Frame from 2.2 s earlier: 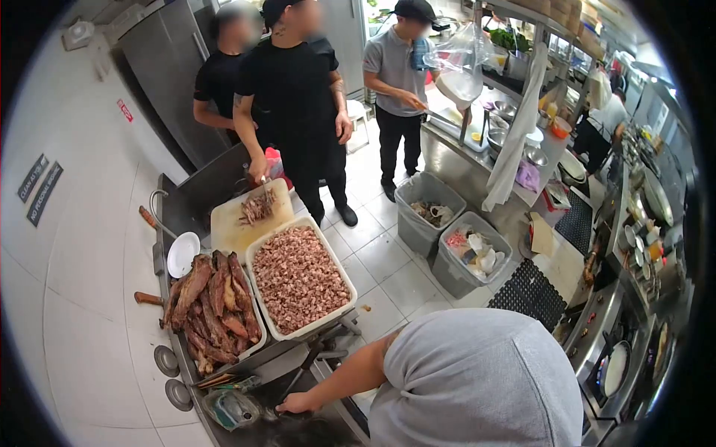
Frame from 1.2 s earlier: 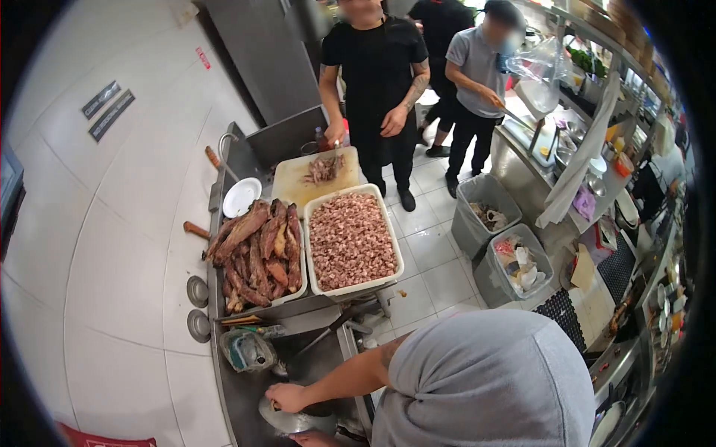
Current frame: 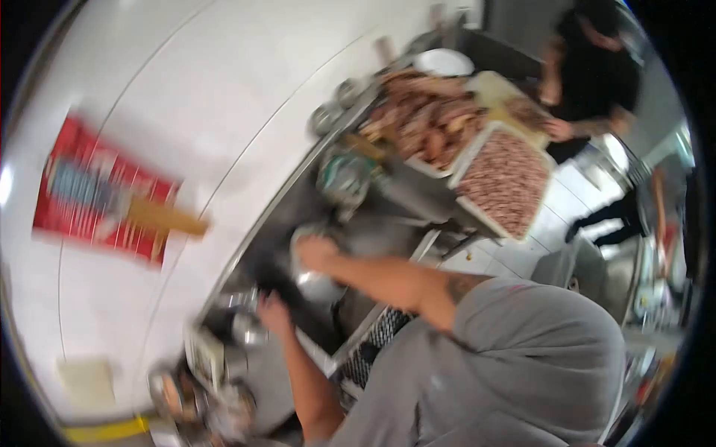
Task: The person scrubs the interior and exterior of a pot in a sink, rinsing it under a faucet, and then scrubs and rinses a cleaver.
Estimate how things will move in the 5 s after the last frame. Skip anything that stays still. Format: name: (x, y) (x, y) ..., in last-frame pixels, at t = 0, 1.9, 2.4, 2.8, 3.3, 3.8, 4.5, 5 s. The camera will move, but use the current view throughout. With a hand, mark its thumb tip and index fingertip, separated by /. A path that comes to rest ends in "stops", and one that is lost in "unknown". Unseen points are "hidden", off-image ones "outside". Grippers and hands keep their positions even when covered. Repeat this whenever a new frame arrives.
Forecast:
metal pot with black handle: (317, 275) (318, 274) (317, 267) (314, 260) (316, 268) (307, 249) (317, 265) (312, 260)
small yellow and dark scouring sponge: hidden hidden (319, 238) (326, 228) hidden hidden (298, 236) (301, 234)
left hand: (272, 291)/(262, 290) (257, 297)/(268, 291) (239, 285)/(249, 281) (298, 270)/(307, 279) (299, 275)/(309, 279) (297, 274)/(306, 279) (321, 294)/(323, 300) (327, 297)/(315, 294)
right hand: (306, 260)/(306, 250) (306, 257)/(307, 246) (314, 233)/(316, 232) (320, 218)/(323, 220) (289, 241)/(295, 237) (291, 243)/(300, 241) (296, 234)/(306, 235) (291, 261)/(298, 255)

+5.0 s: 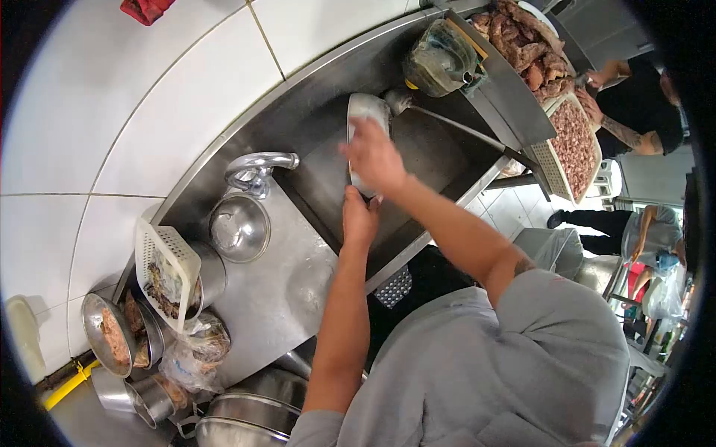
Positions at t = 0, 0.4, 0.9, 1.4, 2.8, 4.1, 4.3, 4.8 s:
metal pot with black handle: (368, 140) (379, 149) (384, 157) (400, 141) (396, 127) (392, 141) (389, 134) (389, 133)
left hand: (377, 197)/(357, 189) (386, 199)/(371, 195) (389, 200)/(371, 195) (370, 160)/(379, 175) (372, 135)/(374, 149) (364, 134)/(364, 153) (363, 127)/(361, 148) (358, 129)/(361, 150)
right hand: (343, 133)/(353, 127) (356, 102)/(369, 109) (353, 114)/(357, 115) (368, 98)/(379, 105) (363, 91)/(371, 101) (370, 99)/(370, 101) (371, 95)/(372, 101) (372, 88)/(375, 100)

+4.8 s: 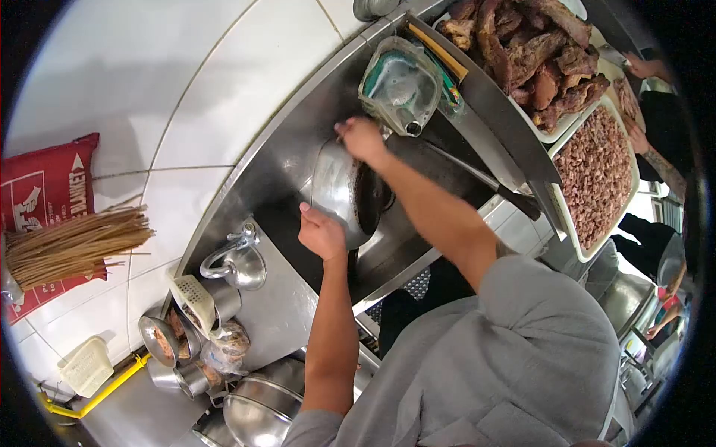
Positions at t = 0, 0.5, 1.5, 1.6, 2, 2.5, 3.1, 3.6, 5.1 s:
metal pot with black handle: (345, 193) (342, 195) (353, 198) (353, 198) (360, 195) (351, 197) (339, 200) (346, 208) (366, 209)
left hand: (304, 204)/(319, 213) (300, 202)/(315, 211) (324, 210)/(338, 217) (326, 210)/(339, 217) (332, 210)/(345, 218) (324, 212)/(333, 225) (313, 223)/(325, 236) (324, 227)/(339, 236) (368, 281)/(358, 251)
right hand: (334, 134)/(342, 144) (327, 146)/(334, 150) (331, 149)/(339, 153) (325, 172)/(331, 168) (332, 149)/(337, 150) (325, 139)/(334, 135) (388, 163)/(390, 188) (292, 201)/(316, 185) (321, 164)/(336, 161)

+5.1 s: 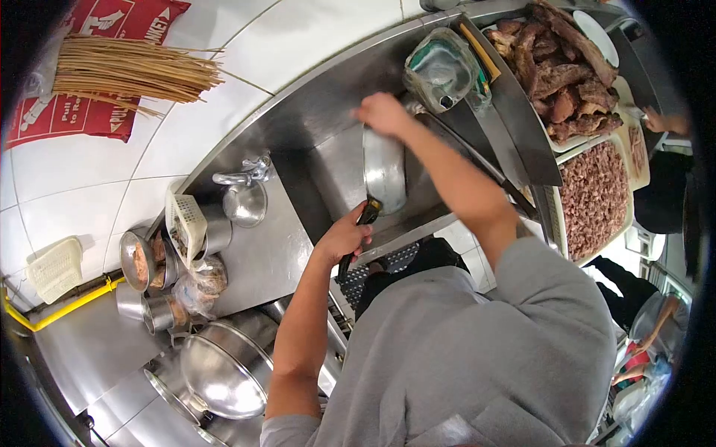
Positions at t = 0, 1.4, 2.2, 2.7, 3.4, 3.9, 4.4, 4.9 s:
left hand: (370, 232)/(366, 204) (373, 223)/(367, 195) (387, 217)/(379, 196) (377, 219)/(371, 198) (363, 229)/(358, 201) (362, 236)/(354, 212) stops
right hand: (352, 117)/(365, 120) (366, 114)/(377, 120) (382, 121)/(389, 130) (372, 156)/(379, 156) (362, 130)/(369, 132) (361, 132)/(368, 137) (366, 121)/(374, 126) (356, 148)/(358, 145)

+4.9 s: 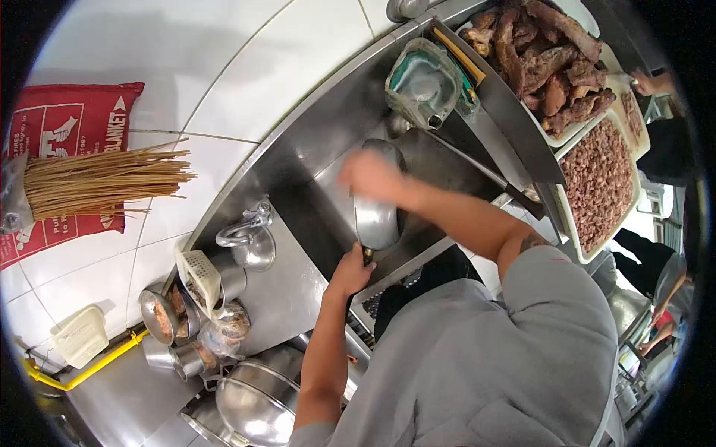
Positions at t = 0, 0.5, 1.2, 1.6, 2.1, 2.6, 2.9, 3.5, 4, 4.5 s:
metal pot with black handle: (378, 205) (375, 201) (374, 201) (370, 199) (369, 204) (371, 210) (368, 207) (359, 197) (356, 191) (368, 198)
left hand: (374, 265)/(362, 242) (373, 273)/(360, 243) (371, 266)/(360, 241) (367, 265)/(357, 241) (366, 269)/(356, 242) (362, 274)/(354, 248) (365, 272)/(356, 247) (364, 264)/(353, 237) (368, 260)/(358, 233) (383, 250)/(370, 235)
right hand: (351, 181)/(352, 177) (350, 158)/(360, 162) (339, 172)/(349, 170) (339, 157)/(346, 161) (325, 183)/(333, 182) (334, 184)/(342, 180) (339, 163)/(347, 162) (334, 150)/(339, 152) (324, 171)/(334, 174) (335, 158)/(341, 160)

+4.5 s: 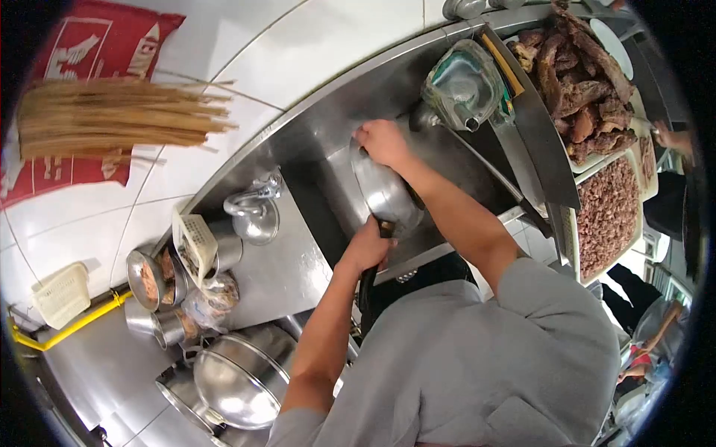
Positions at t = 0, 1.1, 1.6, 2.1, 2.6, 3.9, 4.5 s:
metal pot with black handle: (387, 187) (413, 193) (412, 169) (412, 182) (406, 183) (408, 180) (415, 197)
small yellow and dark scouring sponge: hidden hidden hidden hidden (412, 136) (428, 173) (426, 185)
left hand: (395, 242)/(382, 224) (412, 239)/(407, 220) (416, 235)/(410, 219) (406, 245)/(396, 223) (395, 251)/(388, 229) (375, 187)/(380, 189) (388, 220)/(375, 210)
right hand: (361, 140)/(366, 144) (391, 144)/(397, 145) (395, 182)/(399, 181) (386, 132)/(398, 137) (414, 116)/(417, 135) (421, 169)/(424, 166) (418, 183)/(419, 182)

